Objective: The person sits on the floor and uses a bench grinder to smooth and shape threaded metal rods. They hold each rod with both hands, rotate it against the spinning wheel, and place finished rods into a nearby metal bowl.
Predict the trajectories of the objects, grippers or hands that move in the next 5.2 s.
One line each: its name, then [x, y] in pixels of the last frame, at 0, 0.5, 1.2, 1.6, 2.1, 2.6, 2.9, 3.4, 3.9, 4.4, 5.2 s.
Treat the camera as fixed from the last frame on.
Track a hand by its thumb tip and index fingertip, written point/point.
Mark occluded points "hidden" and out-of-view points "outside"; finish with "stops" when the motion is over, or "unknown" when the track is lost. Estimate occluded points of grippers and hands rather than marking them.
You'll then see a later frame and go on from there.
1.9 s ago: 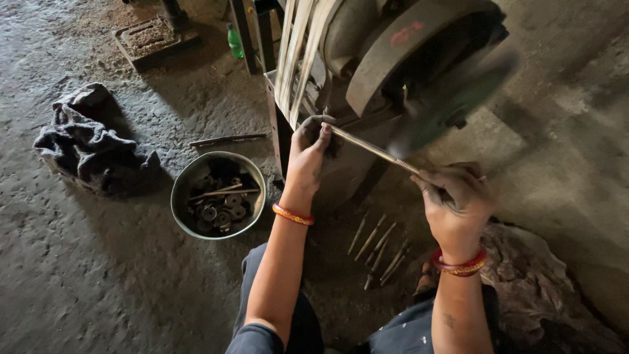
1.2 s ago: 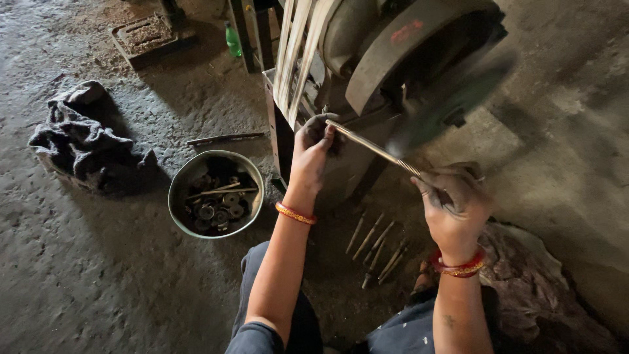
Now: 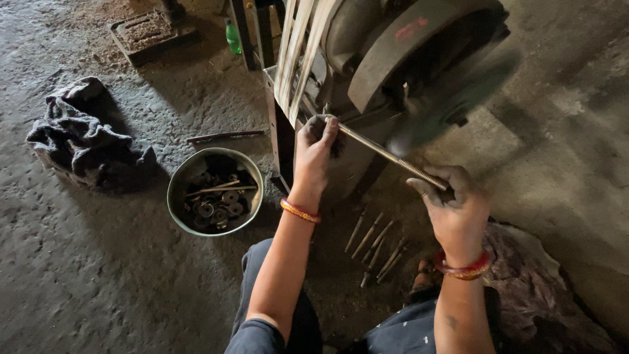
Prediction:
shiny threaded metal rod: [388, 155] [389, 153] [386, 154] [386, 152] [389, 154] [401, 161] [414, 173] [424, 182] [422, 188] [359, 262] [229, 201]
left hand: [333, 117]/[337, 121] [335, 118]/[337, 122] [331, 116]/[334, 121] [332, 116]/[335, 123] [335, 118]/[339, 124] [343, 121]/[352, 124] [354, 124]/[362, 127] [366, 125]/[371, 130] [357, 143]/[363, 141] [305, 293]/[309, 281] [240, 201]/[248, 206]
right hand: [413, 181]/[426, 171] [417, 173]/[427, 167] [420, 181]/[430, 170] [425, 175]/[428, 170] [430, 174]/[433, 174] [445, 192]/[451, 183] [452, 208]/[463, 201] [454, 215]/[470, 207] [455, 216]/[474, 214] [377, 260]/[374, 239] [372, 243]/[377, 223]

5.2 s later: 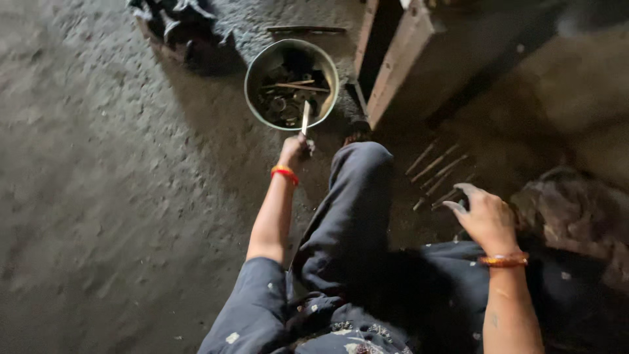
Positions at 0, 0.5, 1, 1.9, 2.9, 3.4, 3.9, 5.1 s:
shiny threaded metal rod: [306, 118] [297, 77] [340, 100] stops
dull threaded metal rod: [434, 162] [434, 162] [434, 162] [453, 104] [572, 70] hidden hidden hidden
left hand: [308, 125]/[314, 133] [291, 117]/[295, 104] [319, 139]/[310, 127] [352, 199]/[343, 176] [458, 67]/[454, 44] [441, 94]/[455, 64] [465, 64]/[470, 54] [489, 10]/[489, 8]
right hand: [446, 202]/[458, 184] [439, 189]/[447, 168] [402, 172]/[399, 168] [406, 144]/[414, 146] [483, 136]/[474, 144] [569, 167]/[581, 148] [612, 198]/[627, 187] [619, 156]/outside

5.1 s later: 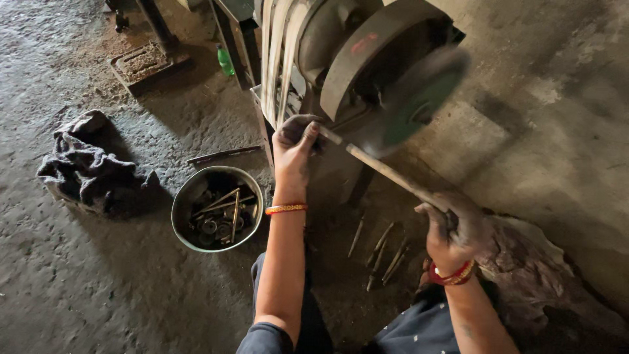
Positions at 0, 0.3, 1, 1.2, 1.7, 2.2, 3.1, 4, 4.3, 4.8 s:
dull threaded metal rod: [383, 169] [371, 161] [355, 153] [366, 159] [397, 175] [386, 168] [351, 155] [400, 181] [387, 173] [353, 155]
left hand: [317, 124]/[318, 121] [304, 115]/[304, 112] [288, 111]/[291, 109] [300, 118]/[304, 116] [333, 132]/[333, 131] [319, 129]/[321, 125] [291, 124]/[287, 112] [345, 146]/[339, 129] [333, 141]/[327, 125] [303, 131]/[296, 116]
right hand: [431, 202]/[442, 194] [415, 193]/[424, 186] [395, 180]/[405, 173] [411, 190]/[423, 177] [447, 206]/[454, 200] [433, 195]/[440, 189] [394, 179]/[401, 172] [451, 209]/[460, 208] [440, 205]/[443, 204] [406, 181]/[408, 181]

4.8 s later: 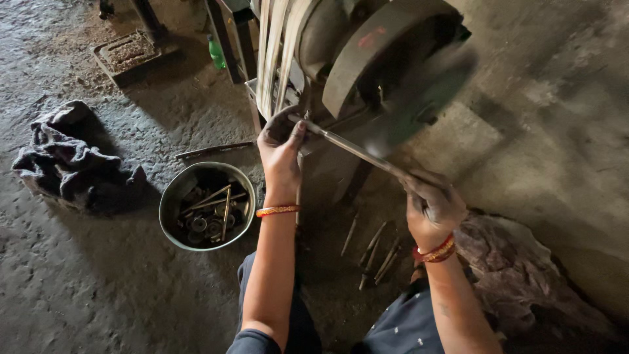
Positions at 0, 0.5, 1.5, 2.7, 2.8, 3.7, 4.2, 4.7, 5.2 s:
dull threaded metal rod: [355, 149] [348, 145] [395, 176] [356, 148] [361, 149] [398, 171] [410, 177] stops
left hand: [303, 124]/[295, 108] [297, 123]/[289, 108] [341, 134]/[337, 124] [299, 121]/[297, 109] [305, 123]/[300, 109] [341, 133]/[339, 119] [353, 134]/[351, 125] stops
right hand: [408, 177]/[411, 177] [395, 170]/[401, 167] [436, 210]/[450, 204] [395, 174]/[410, 164] [403, 177]/[416, 168] [450, 211]/[459, 198] [459, 220]/[469, 207] [463, 216]/[468, 204] [459, 220]/[467, 207]

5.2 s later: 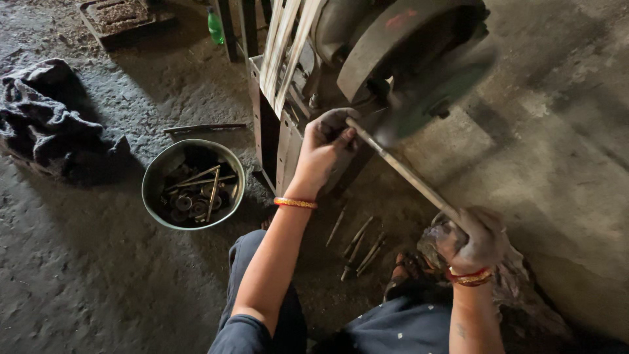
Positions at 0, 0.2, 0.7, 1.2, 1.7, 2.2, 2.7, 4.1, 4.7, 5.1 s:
dull threaded metal rod: [407, 172] [409, 173] [411, 172] [412, 173] [404, 169] [408, 172] [411, 174] [378, 149] [370, 144] [387, 150]
left hand: [355, 129]/[356, 115] [359, 130]/[360, 119] [358, 129]/[358, 120] [359, 130]/[360, 122] [354, 128]/[354, 112] [357, 132]/[359, 118] [356, 133]/[359, 120] [329, 115]/[329, 100] [317, 113]/[317, 97] [335, 119]/[335, 103]
right hand: [453, 220]/[461, 208] [456, 220]/[467, 209] [461, 219]/[471, 207] [462, 221]/[471, 207] [455, 215]/[462, 205] [464, 215]/[470, 205] [464, 214]/[465, 206] [431, 185]/[438, 182] [423, 173]/[427, 172] [444, 187]/[445, 188]

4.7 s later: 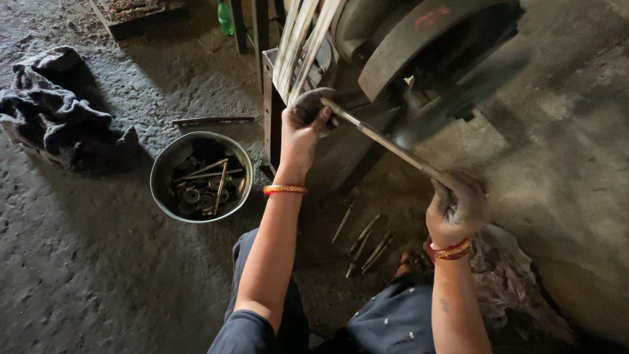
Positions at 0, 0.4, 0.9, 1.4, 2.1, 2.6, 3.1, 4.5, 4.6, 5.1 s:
dull threaded metal rod: [385, 143] [402, 150] [412, 162] [392, 146] [371, 133] [396, 151] [408, 161] [376, 133] [385, 138] [414, 163]
left hand: [332, 109]/[333, 93] [350, 116]/[351, 100] [360, 121]/[361, 109] [337, 108]/[339, 101] [314, 97]/[317, 89] [340, 107]/[342, 100] [353, 117]/[354, 112] [314, 94]/[318, 88] [325, 98]/[328, 94] [359, 119]/[360, 115]
right hand: [438, 175]/[442, 173] [458, 190]/[460, 190] [465, 199]/[473, 199] [439, 180]/[456, 180] [413, 163]/[434, 165] [441, 189]/[458, 187] [458, 198]/[470, 197] [422, 167]/[438, 167] [432, 174]/[447, 172] [464, 206]/[469, 198]

